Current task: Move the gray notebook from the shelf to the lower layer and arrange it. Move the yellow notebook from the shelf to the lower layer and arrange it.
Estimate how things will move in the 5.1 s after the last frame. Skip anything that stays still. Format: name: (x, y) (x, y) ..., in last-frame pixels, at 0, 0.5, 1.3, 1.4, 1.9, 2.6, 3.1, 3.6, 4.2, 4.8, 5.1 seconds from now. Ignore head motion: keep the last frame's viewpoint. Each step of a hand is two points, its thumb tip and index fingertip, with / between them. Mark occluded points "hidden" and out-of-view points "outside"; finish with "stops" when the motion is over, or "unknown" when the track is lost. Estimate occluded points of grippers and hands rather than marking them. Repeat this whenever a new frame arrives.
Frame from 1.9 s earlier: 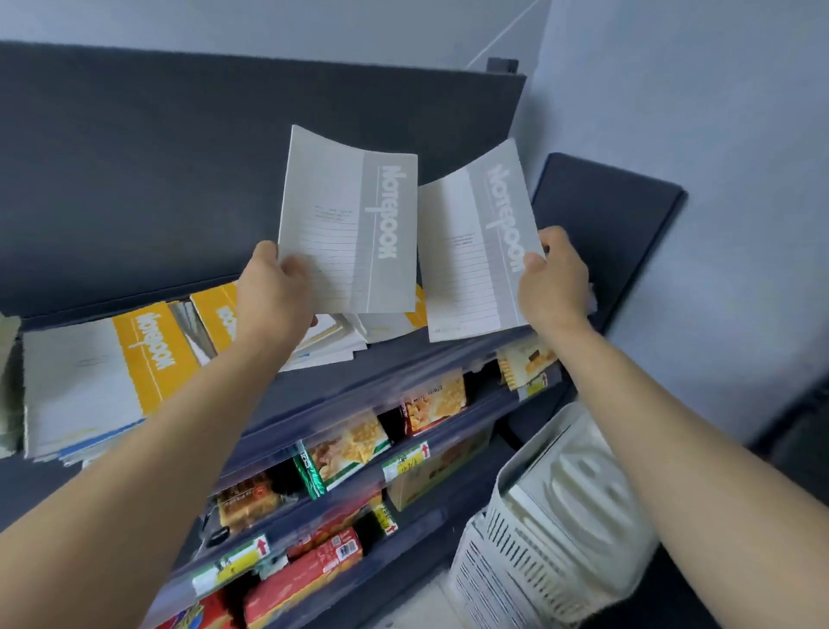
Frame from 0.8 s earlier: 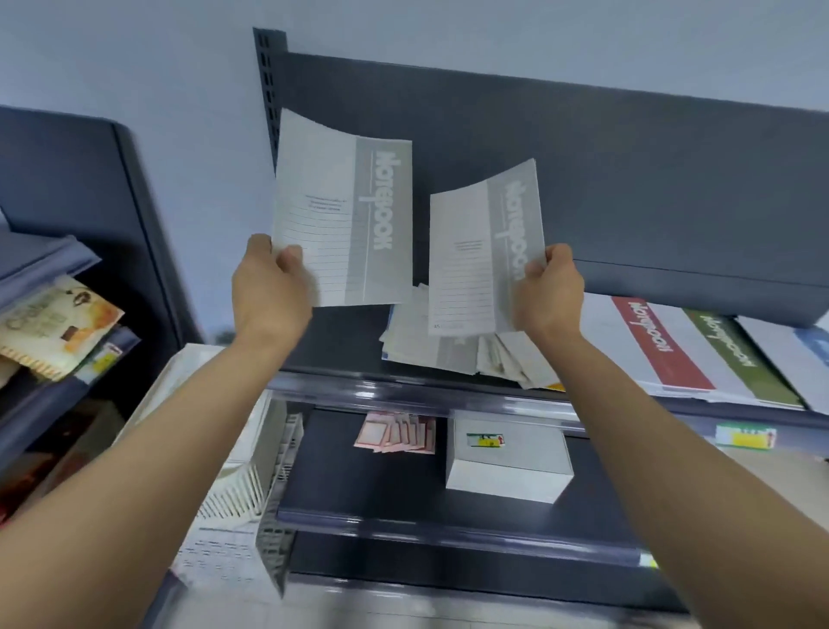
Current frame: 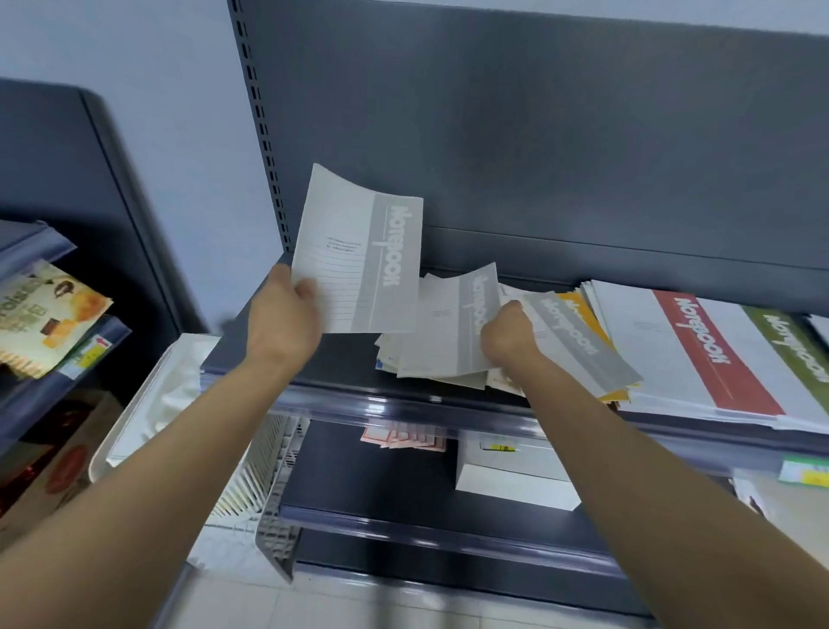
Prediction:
gray notebook: (359, 259) (419, 264) (437, 326) (440, 327) (445, 326) (426, 329) hidden hidden hidden hidden hidden
gray notebook: (449, 324) (485, 333) (485, 333) (485, 333) hidden hidden hidden hidden hidden hidden hidden
gray notebook: (563, 344) (563, 344) (563, 344) (563, 346) (573, 348) (511, 307) (467, 319) (467, 319) hidden hidden hidden
left hand: (298, 276)/(297, 291) (360, 281)/(357, 297) (385, 322)/(390, 330) (390, 327)/(392, 339) (402, 326)/(386, 322) (403, 329)/(380, 322) (385, 263)/(371, 254) (141, 114)/(105, 68) unknown
right hand: (495, 327)/(506, 314) (469, 258)/(464, 279) (548, 317)/(574, 324) (556, 340)/(580, 334) (579, 357)/(602, 335) (551, 299)/(540, 299) (477, 256)/(497, 259) (291, 95)/(302, 65) unknown

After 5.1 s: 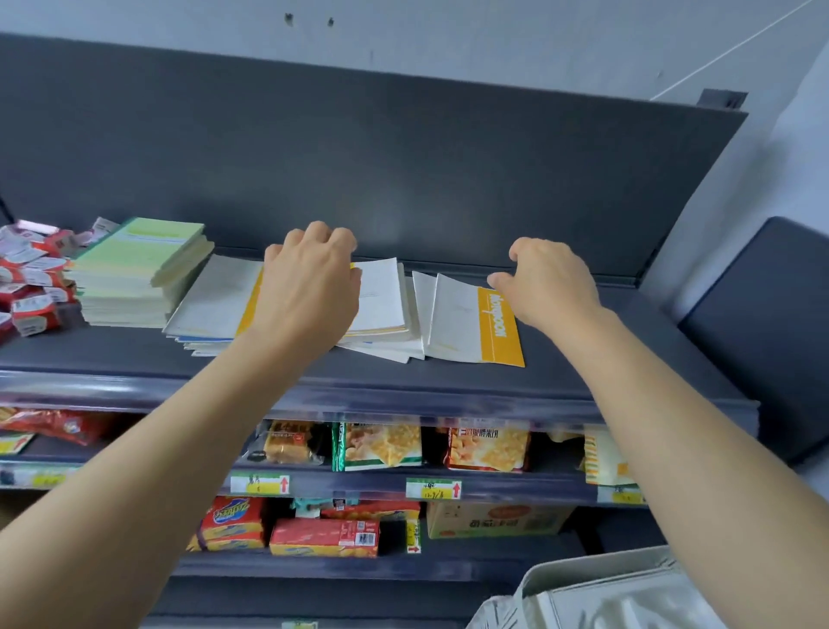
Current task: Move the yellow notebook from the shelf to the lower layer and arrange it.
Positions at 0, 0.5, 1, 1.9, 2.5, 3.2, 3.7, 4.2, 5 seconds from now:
yellow and white notebook: (369, 296) (369, 296) (369, 296) (335, 273) (271, 263) (173, 242) (96, 253) (151, 244) (317, 235)
yellow and white notebook: (223, 298) (223, 298) (223, 298) (223, 298) (223, 298) (223, 298) (244, 294) (279, 296) (427, 230)
left hand: (349, 260)/(342, 242) (356, 293)/(344, 279) (337, 299)/(319, 287) (292, 284)/(289, 279) (220, 273)/(221, 265) (108, 266)/(110, 255) (25, 282)/(20, 269) (86, 272)/(86, 260) (253, 255)/(257, 249)
right hand: (498, 272)/(516, 267) (470, 337)/(500, 338) (467, 342)/(510, 322) (414, 293)/(431, 291) (384, 307)/(401, 303) (257, 313)/(290, 303) (293, 315)/(301, 304) (342, 291)/(333, 294) (501, 281)/(488, 243)

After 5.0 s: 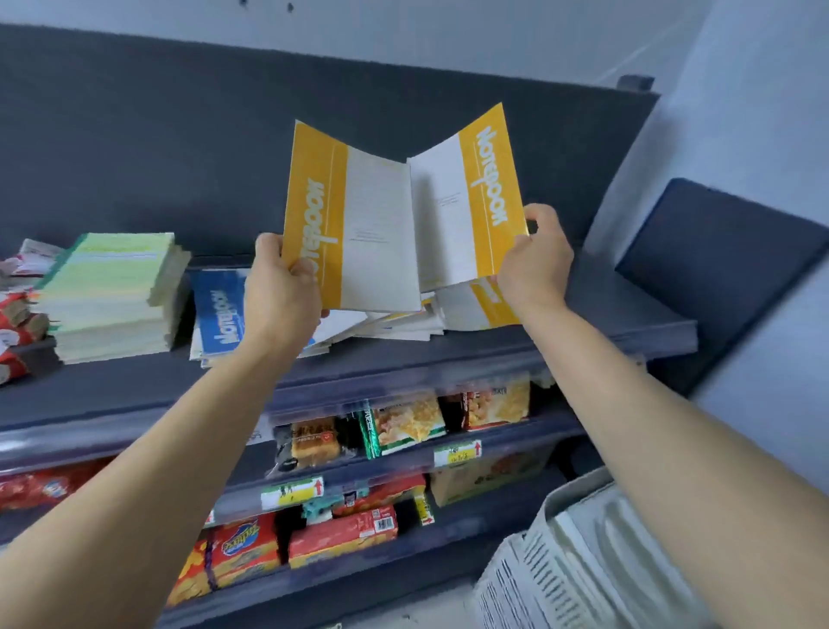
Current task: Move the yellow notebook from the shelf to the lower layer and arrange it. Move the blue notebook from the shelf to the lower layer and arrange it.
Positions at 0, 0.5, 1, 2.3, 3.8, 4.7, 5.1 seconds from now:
yellow and white notebook: (352, 227) (796, 420) hidden hidden hidden hidden hidden
yellow and white notebook: (464, 210) outside hidden hidden hidden hidden hidden
left hand: (298, 253)/(300, 247) (658, 400)/(656, 397) outside unknown
right hand: (534, 248)/(515, 217) outside unknown

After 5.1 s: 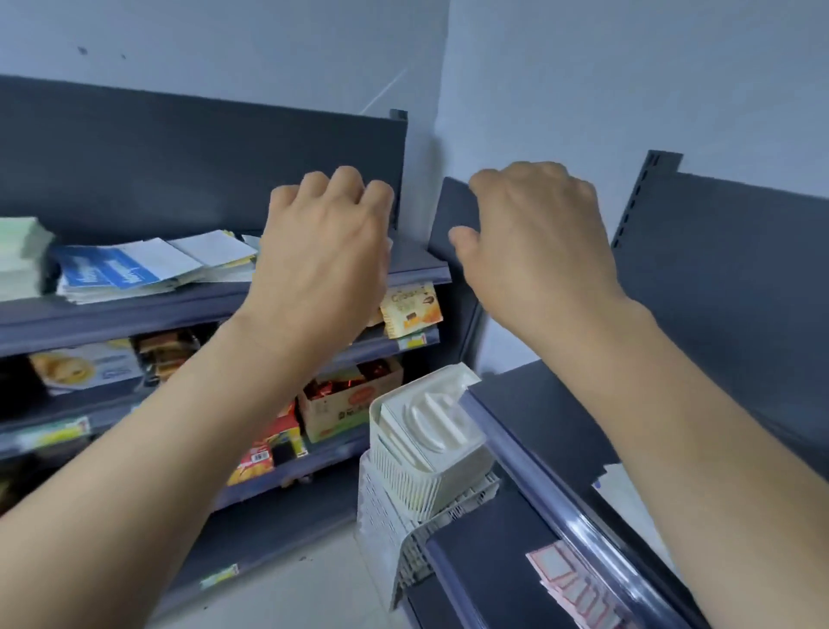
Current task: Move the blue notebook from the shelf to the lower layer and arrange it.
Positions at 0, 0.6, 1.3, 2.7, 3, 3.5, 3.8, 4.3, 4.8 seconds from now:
blue and gray notebook: (127, 263) (127, 263) (135, 247) (30, 226) (30, 218) (73, 196) (136, 186) (303, 244) (542, 339)
blue and white notebook: hidden hidden hidden (117, 266) (122, 262) (158, 191) (197, 176) (189, 200) (540, 414)
left hand: (374, 233)/(361, 208) (16, 181)/(4, 159) (119, 257)/(99, 260) outside outside (25, 209)/(18, 203) (94, 196)/(87, 191) (263, 244)/(262, 240) (478, 332)/(482, 322)
right hand: (470, 209)/(489, 213) (156, 169)/(166, 162) (180, 183)/(181, 179) (124, 272)/(153, 265) (156, 262)/(159, 253) (194, 184)/(188, 180) (245, 177)/(240, 174) (399, 268)/(403, 256) (784, 476)/(754, 444)

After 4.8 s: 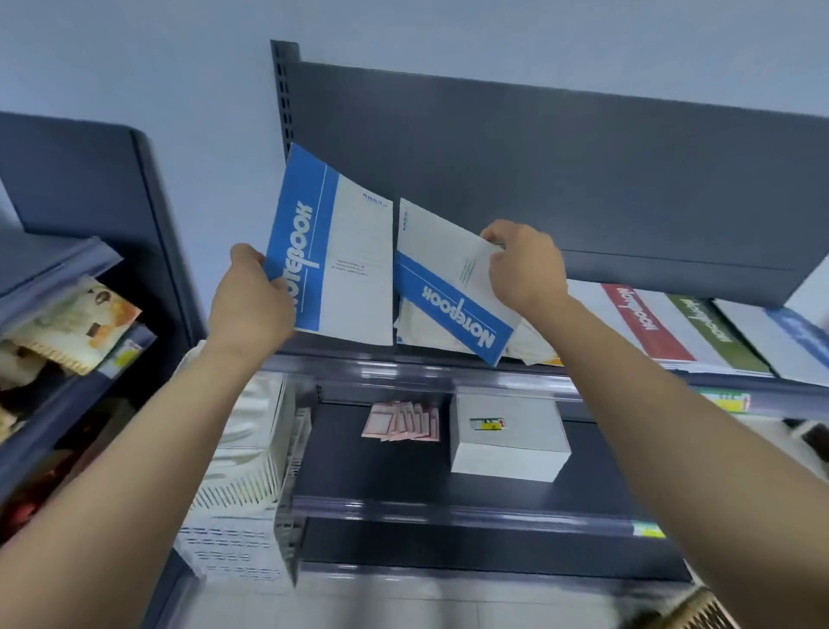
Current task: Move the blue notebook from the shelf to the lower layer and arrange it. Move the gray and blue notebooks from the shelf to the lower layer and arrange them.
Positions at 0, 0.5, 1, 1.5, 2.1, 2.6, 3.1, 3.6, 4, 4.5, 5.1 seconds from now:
blue and gray notebook: (332, 250) (388, 235) (359, 210) (377, 237) (432, 282) (457, 282) (465, 319) (482, 309) (482, 309) hidden hidden
blue and white notebook: (456, 279) (520, 262) (488, 271) (467, 305) (479, 359) (479, 359) (479, 359) (479, 359) (479, 359) hidden hidden
left hand: (272, 276)/(265, 266) (333, 259)/(321, 253) (305, 236)/(300, 229) (331, 256)/(320, 252) (379, 236)/(390, 236) (429, 228)/(453, 236) (477, 275)/(491, 262) (459, 264)/(465, 244) (422, 221)/(418, 194) (82, 246)/(45, 202) unknown
right hand: (505, 250)/(483, 243) (534, 224)/(504, 226) (468, 223)/(452, 246) (429, 259)/(410, 255) (478, 211)/(465, 215) (509, 217)/(496, 219) (521, 232)/(513, 238) (485, 230)/(482, 224) (450, 189)/(438, 179) (176, 138)/(165, 130) outside

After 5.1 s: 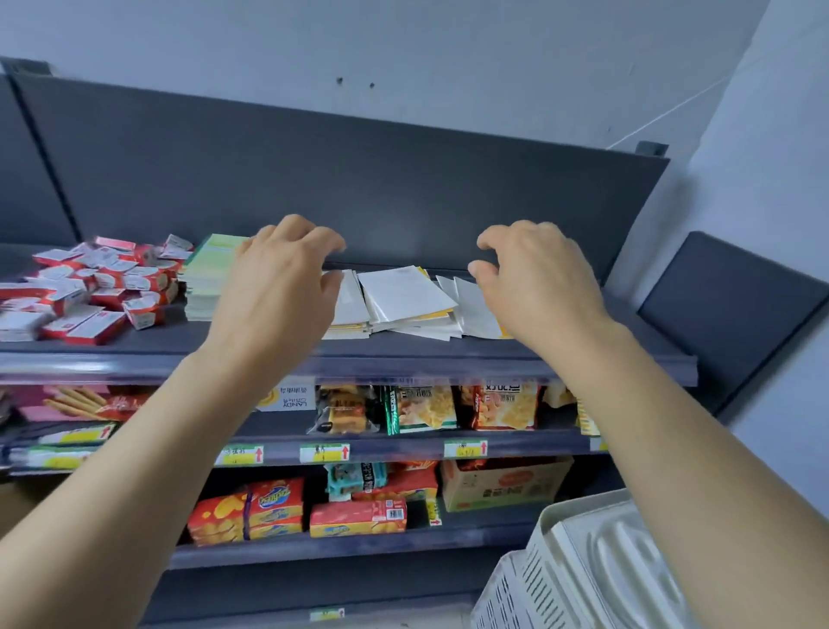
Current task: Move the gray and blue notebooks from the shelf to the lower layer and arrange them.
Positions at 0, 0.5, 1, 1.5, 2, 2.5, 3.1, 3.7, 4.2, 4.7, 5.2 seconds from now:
bunch of notebooks with gray cover: (345, 301) (345, 301) (345, 301) (329, 286) (321, 291) (325, 291) (323, 227) (371, 241) (604, 359) outside hidden
bunch of white-backed notebooks: (405, 293) (405, 293) (405, 293) (401, 293) (415, 290) (411, 291) (419, 230) (482, 247) (811, 456) hidden hidden
left hand: (326, 263)/(332, 238) (323, 268)/(317, 258) (329, 306)/(292, 303) (299, 304)/(283, 290) (286, 306)/(270, 293) (291, 304)/(275, 292) (291, 253)/(280, 237) (341, 264)/(332, 245) (534, 361)/(535, 337) outside outside
right hand: (479, 247)/(485, 239) (440, 254)/(445, 261) (414, 298)/(432, 296) (430, 297)/(441, 282) (448, 291)/(447, 286) (440, 288)/(443, 280) (445, 239)/(445, 216) (512, 276)/(523, 242) outside unknown

